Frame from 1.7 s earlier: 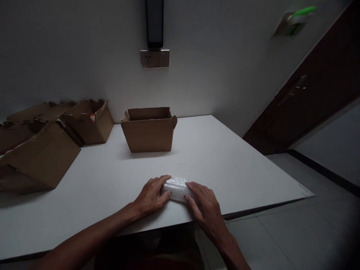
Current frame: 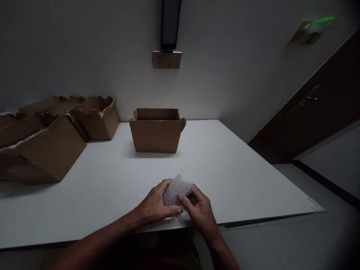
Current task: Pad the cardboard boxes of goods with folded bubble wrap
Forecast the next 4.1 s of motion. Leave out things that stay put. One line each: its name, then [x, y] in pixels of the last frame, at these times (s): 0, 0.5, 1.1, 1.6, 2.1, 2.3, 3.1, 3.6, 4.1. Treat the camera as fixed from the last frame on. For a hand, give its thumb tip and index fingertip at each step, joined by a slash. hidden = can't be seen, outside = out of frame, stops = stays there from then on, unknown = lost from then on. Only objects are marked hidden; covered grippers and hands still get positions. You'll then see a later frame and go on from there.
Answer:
open cardboard box holding a white carton: [157, 132] [157, 132] [160, 132] [156, 167] [150, 164] [148, 163] [143, 162] [140, 164] [143, 166]
bubble wrap piece: [177, 191] [179, 193] [182, 190] [222, 178] [200, 135] [166, 138] [174, 153] stops
left hand: [178, 208]/[178, 184] [169, 186]/[169, 174] [148, 128]/[153, 126] [127, 162]/[132, 161] [118, 167]/[124, 167] [117, 167]/[124, 167] [118, 166]/[125, 163] stops
right hand: [179, 194]/[178, 191] [182, 186]/[182, 184] [189, 187]/[188, 186] [225, 179]/[225, 177] [196, 143]/[204, 133] [172, 136]/[175, 135] [186, 151]/[188, 152] [181, 155]/[187, 163] [178, 154]/[183, 162]

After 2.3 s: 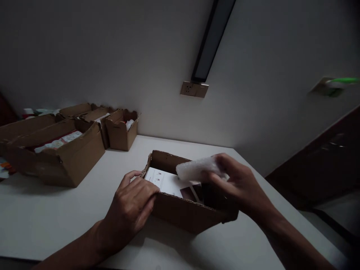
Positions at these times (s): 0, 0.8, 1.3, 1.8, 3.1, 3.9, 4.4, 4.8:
open cardboard box holding a white carton: [184, 195] [181, 193] [177, 195] [181, 198] [125, 169] [108, 155] stops
bubble wrap piece: [201, 170] [210, 188] [207, 192] [206, 188] [116, 132] stops
left hand: [151, 192]/[161, 195] [152, 191]/[161, 190] [152, 191]/[160, 190] [153, 189]/[161, 189] [110, 211]/[101, 188] [101, 208]/[104, 190] [134, 183]/[140, 177] [135, 177]/[132, 161]
right hand: [210, 170]/[211, 168] [218, 186]/[222, 189] [212, 189]/[221, 201] [207, 187]/[214, 198] [149, 165]/[148, 155] [120, 174]/[121, 162] [137, 158]/[135, 160] [117, 126]/[116, 128]

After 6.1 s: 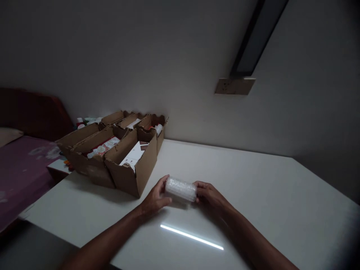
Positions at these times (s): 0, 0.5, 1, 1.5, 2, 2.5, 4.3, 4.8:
bubble wrap piece: [181, 190] [181, 188] [188, 202] [185, 210] [176, 192] [196, 144] hidden hidden
bubble wrap piece: hidden hidden hidden hidden hidden hidden [144, 116] [203, 142]
left hand: [171, 200]/[169, 176] [179, 191]/[178, 186] [183, 218]/[190, 210] [183, 222]/[190, 215] [174, 187]/[178, 186] [178, 190]/[180, 186] [178, 186]/[183, 185] [178, 185]/[183, 183]
right hand: [192, 191]/[193, 192] [193, 193]/[190, 178] [201, 180]/[196, 181] [194, 187]/[192, 185] [181, 203]/[181, 191] [196, 142]/[198, 139] [136, 111]/[138, 109] [150, 106]/[153, 106]

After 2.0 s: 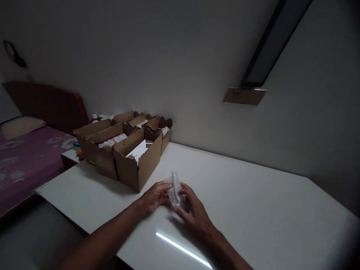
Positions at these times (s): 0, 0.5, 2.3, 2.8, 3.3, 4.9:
bubble wrap piece: [175, 192] [200, 149] hidden hidden hidden [178, 143]
bubble wrap piece: hidden hidden [153, 118] [209, 150] stops
long bubble wrap sheet: [120, 142] [120, 142] [120, 142] [120, 142] [118, 143] [195, 151]
right hand: [179, 203]/[180, 191] [201, 147]/[203, 144] [146, 112]/[149, 110] [159, 108]/[163, 108] [125, 139]/[124, 139] [165, 162]/[163, 160]

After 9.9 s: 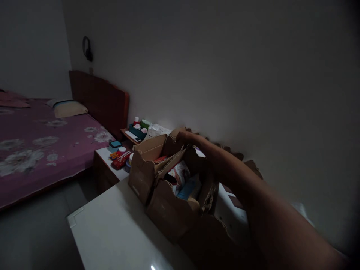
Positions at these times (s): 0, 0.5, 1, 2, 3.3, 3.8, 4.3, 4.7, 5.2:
open cardboard box holding a white carton: [224, 231] [224, 231] [224, 231] [229, 237] outside outside outside outside outside
long bubble wrap sheet: hidden [289, 226] [289, 226] [289, 226] [289, 226] [289, 226] [330, 239] hidden hidden
bubble wrap piece: hidden [256, 134] [296, 217] hidden hidden hidden hidden hidden hidden

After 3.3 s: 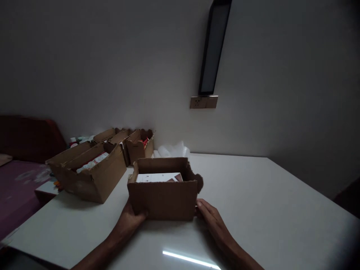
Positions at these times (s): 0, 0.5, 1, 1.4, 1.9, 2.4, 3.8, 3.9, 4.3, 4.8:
open cardboard box holding a white carton: [164, 191] [183, 191] [187, 192] [180, 188] [176, 186] [181, 176] [183, 175] [183, 175] [184, 179] [184, 200]
long bubble wrap sheet: [178, 151] [178, 151] [184, 148] [244, 202] [254, 220] [254, 220] [241, 208] [255, 217] stops
left hand: [147, 208]/[142, 192] [158, 208]/[156, 194] [159, 206]/[157, 192] [157, 208]/[155, 193] [162, 204]/[157, 191] [167, 194]/[162, 184] [162, 196]/[160, 181] [162, 196]/[160, 181] [155, 186]/[158, 183] [149, 183]/[154, 182]

